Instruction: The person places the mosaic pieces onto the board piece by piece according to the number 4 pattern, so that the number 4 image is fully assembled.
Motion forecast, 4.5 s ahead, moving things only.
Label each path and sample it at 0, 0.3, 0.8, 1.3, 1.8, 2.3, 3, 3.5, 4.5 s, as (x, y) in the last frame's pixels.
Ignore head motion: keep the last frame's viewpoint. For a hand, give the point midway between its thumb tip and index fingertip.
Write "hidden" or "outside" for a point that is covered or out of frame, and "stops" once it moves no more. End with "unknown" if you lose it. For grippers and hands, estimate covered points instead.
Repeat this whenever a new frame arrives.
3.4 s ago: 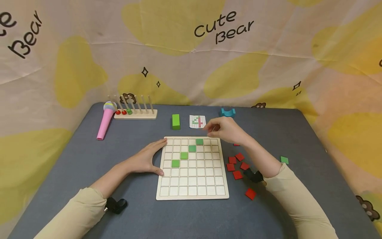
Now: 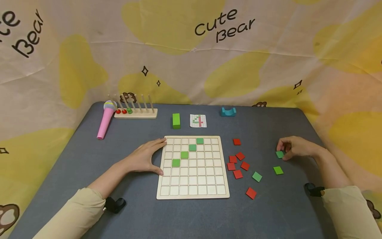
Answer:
green square tile: (280, 155) (273, 150) (252, 143) (222, 147) (202, 155) (187, 163) (177, 169) stops
right hand: (279, 156) (272, 150) (249, 143) (220, 146) (199, 153) (185, 161) (175, 166) (174, 169) (174, 170)

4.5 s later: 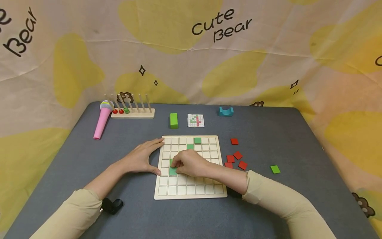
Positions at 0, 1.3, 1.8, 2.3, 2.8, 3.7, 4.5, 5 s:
lime green square tile: (275, 169) (275, 169) (275, 169) (275, 169) (275, 169) (274, 169) (264, 159) (247, 152)
right hand: (172, 170) (226, 139) (248, 147) (266, 155) (274, 167) (274, 171) (261, 158) (243, 151)

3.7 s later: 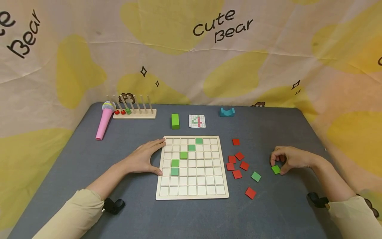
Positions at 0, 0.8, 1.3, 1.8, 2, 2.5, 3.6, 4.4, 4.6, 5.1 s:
lime green square tile: (276, 169) (265, 159) (248, 152) (230, 156) (224, 158) (208, 161) (185, 169) (183, 172) stops
right hand: (276, 171) (263, 159) (245, 152) (226, 155) (220, 157) (205, 160) (182, 166) (182, 170) (182, 170) (184, 166)

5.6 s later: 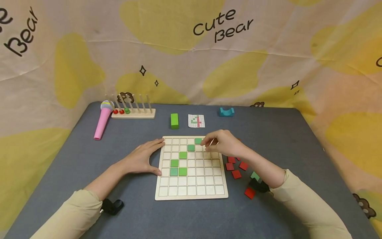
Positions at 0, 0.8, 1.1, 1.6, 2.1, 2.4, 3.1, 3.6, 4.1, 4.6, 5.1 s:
green square tile: (255, 176) (255, 176) (255, 176) (255, 176) (255, 176) (255, 176) (254, 174) (250, 170) (235, 167) (215, 165) (199, 168)
right hand: (202, 148) (231, 150) (242, 155) (252, 166) (253, 177) (254, 178) (254, 176) (249, 170) (232, 167) (212, 165) (197, 166)

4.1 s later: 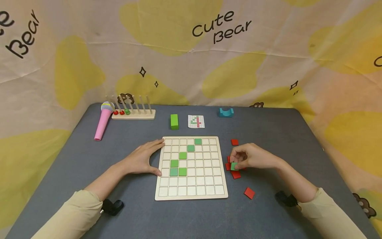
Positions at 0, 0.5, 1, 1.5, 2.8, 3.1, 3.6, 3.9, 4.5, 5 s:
green square tile: (234, 167) (215, 165) (199, 169) (193, 170) stops
right hand: (231, 167) (211, 165) (197, 166) (192, 167) (190, 170) (190, 170) (191, 169) (194, 158) (212, 133) (223, 132)

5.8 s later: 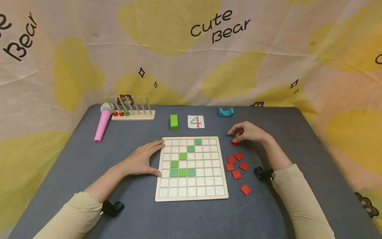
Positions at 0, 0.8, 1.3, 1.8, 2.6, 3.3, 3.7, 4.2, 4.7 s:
red square tile: (235, 142) (235, 142) (235, 141) (225, 139) (204, 143) (198, 148) stops
right hand: (229, 138) (232, 143) (232, 142) (222, 139) (200, 141) (196, 145) stops

